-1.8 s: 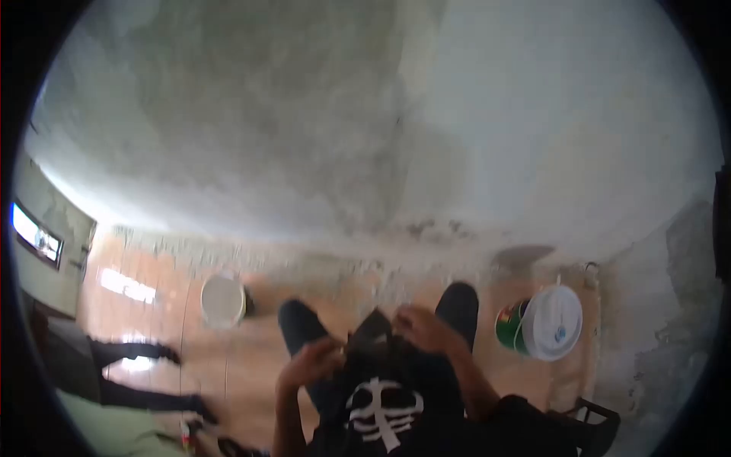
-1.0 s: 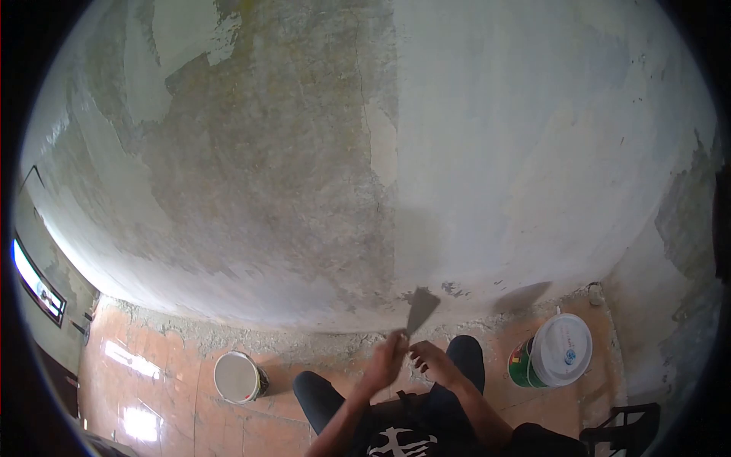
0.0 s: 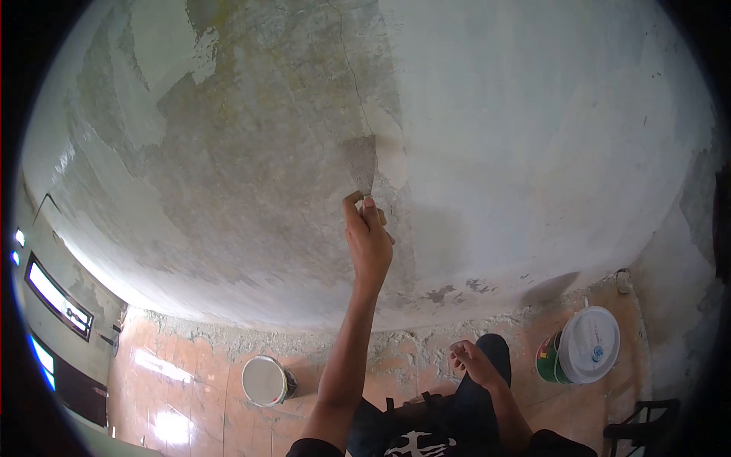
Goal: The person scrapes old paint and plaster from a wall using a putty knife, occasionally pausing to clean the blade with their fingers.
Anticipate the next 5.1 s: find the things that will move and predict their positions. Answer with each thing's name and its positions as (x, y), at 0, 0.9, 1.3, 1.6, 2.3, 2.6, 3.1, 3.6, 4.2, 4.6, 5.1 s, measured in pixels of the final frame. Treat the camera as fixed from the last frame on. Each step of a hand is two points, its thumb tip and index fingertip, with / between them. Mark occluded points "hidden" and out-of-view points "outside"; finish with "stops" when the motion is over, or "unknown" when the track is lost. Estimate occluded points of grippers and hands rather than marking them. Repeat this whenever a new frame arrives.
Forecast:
putty knife with yellow handle: (364, 177) (368, 182) (362, 173) (360, 172) (361, 180) (359, 175) (414, 309) (463, 267) (415, 89) (402, 89) (394, 90)
left hand: (368, 199)/(369, 197) (374, 203)/(374, 201) (368, 196)/(367, 194) (366, 195)/(366, 192) (367, 203)/(366, 199) (367, 197)/(366, 195) (418, 334)/(411, 323) (308, 216)/(277, 195) (250, 119)/(218, 99) stops
right hand: (455, 349)/(450, 351) (451, 356)/(450, 357) (451, 355)/(450, 354) (452, 355)/(451, 355) (450, 357)/(449, 356) (449, 359)/(449, 357) (426, 335)/(419, 341) (476, 290)/(477, 283) (436, 82)/(448, 70) (423, 81)/(434, 71) (416, 76)/(427, 67)

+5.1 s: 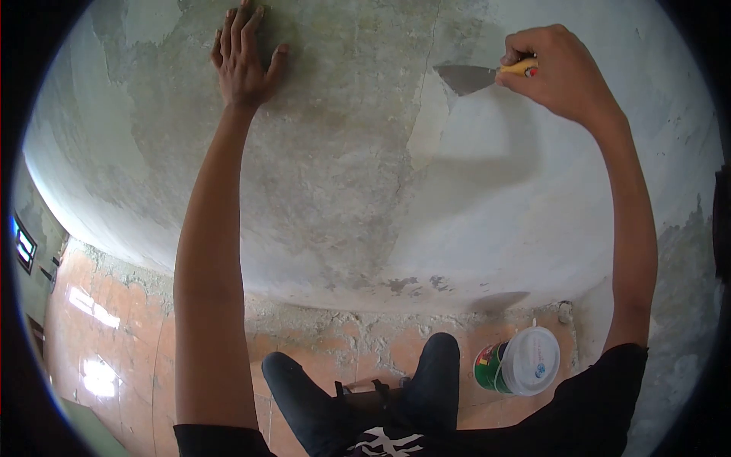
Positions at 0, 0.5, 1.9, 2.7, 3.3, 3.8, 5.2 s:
putty knife with yellow handle: (482, 77) (473, 81) (499, 82) (492, 92) (487, 78) (478, 81) (471, 119)
right hand: (511, 76)/(524, 73) (503, 79)/(516, 76) (523, 88)/(536, 90) (515, 94)/(529, 95) (513, 78)/(527, 75) (508, 87)/(518, 83) (491, 131)/(509, 127)

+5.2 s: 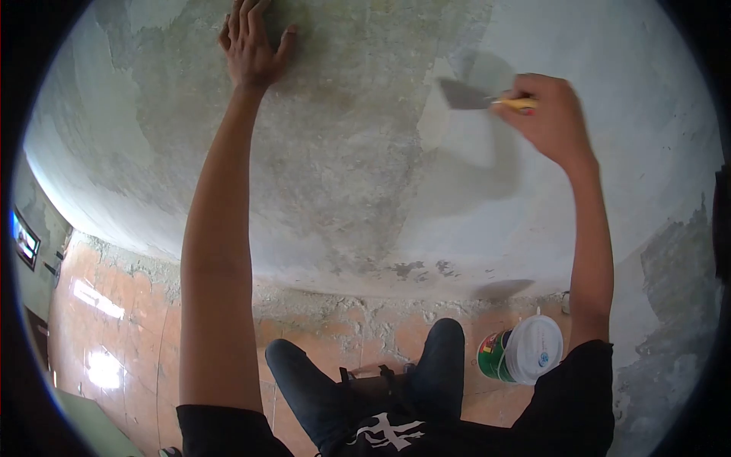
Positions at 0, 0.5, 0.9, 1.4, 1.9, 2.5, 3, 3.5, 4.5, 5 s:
putty knife with yellow handle: (482, 99) (502, 100) (499, 116) (503, 131) (505, 131) (493, 132) (497, 138) (494, 145) (481, 150) (490, 154)
right hand: (501, 112)/(519, 109) (521, 111)/(541, 113) (514, 123)/(533, 130) (517, 138)/(534, 148) (518, 140)/(534, 151) (509, 141)/(528, 151) (514, 146)/(528, 152) (505, 155)/(522, 162) (491, 163)/(508, 167) (506, 165)/(522, 171)

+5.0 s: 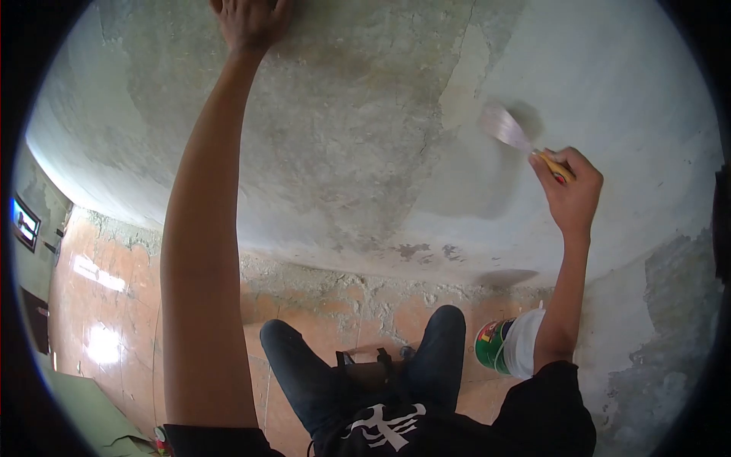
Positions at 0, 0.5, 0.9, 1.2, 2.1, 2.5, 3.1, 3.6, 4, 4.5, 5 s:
putty knife with yellow handle: (520, 141) (488, 135) (510, 151) (511, 149) (498, 157) (487, 158) (487, 162) (495, 165) (473, 160) (487, 167) (475, 170)
right hand: (537, 155)/(553, 164) (511, 154)/(528, 162) (527, 167)/(541, 177) (525, 165)/(541, 175) (512, 173)/(527, 182) (502, 174)/(517, 180) (501, 180)/(515, 189) (503, 179)/(515, 187) (492, 181)/(505, 187) (499, 188)/(511, 196) (490, 190)/(503, 197)

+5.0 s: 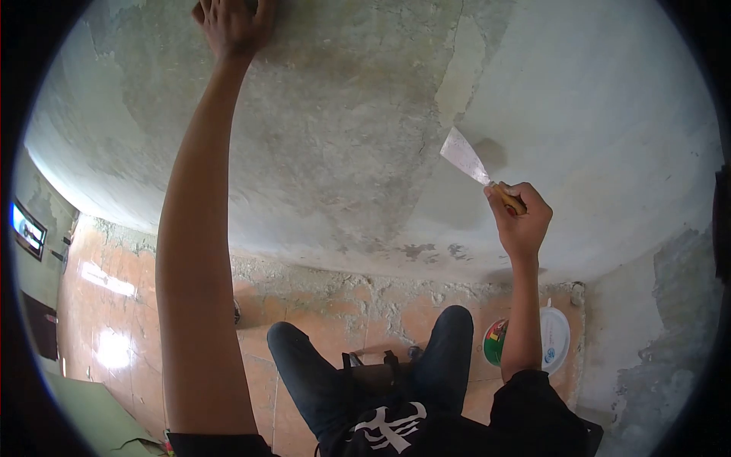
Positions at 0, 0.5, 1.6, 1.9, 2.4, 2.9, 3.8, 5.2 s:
putty knife with yellow handle: (475, 169) (475, 167) (487, 154) (465, 145) (477, 162) (474, 167) (474, 170) (463, 158)
right hand: (491, 189)/(505, 196) (489, 188)/(502, 197) (501, 171)/(513, 183) (486, 168)/(501, 176) (485, 183)/(498, 192) (484, 189)/(494, 198) (485, 192)/(497, 203) (479, 181)/(490, 191)

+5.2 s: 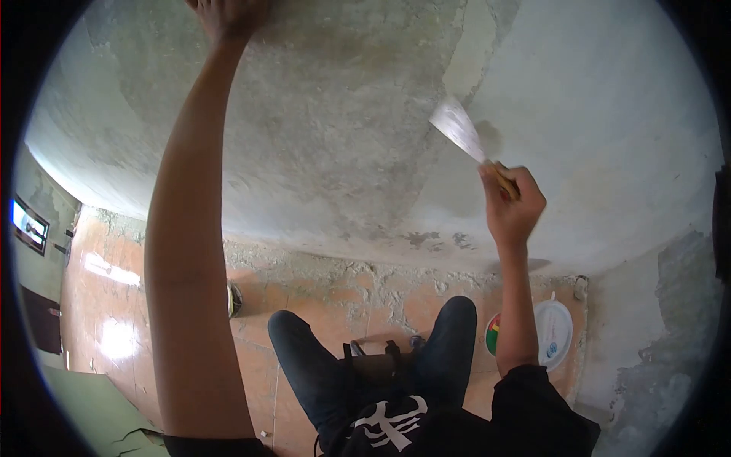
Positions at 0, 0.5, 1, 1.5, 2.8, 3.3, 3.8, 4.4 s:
putty knife with yellow handle: (471, 144) (453, 209) (391, 316) (371, 320) (369, 323) (365, 324) (378, 326) (381, 328)
left hand: outside outside (346, 290)/(352, 284) (346, 312)/(346, 304) (345, 309)/(351, 315) (341, 310)/(351, 315) (360, 316)/(363, 318) (363, 321)/(362, 318)
right hand: (487, 169)/(498, 180) (472, 230)/(489, 246) (404, 324)/(403, 327) (388, 332)/(385, 328) (377, 336)/(378, 332) (375, 339)/(377, 335) (384, 332)/(383, 335) (386, 330)/(388, 328)

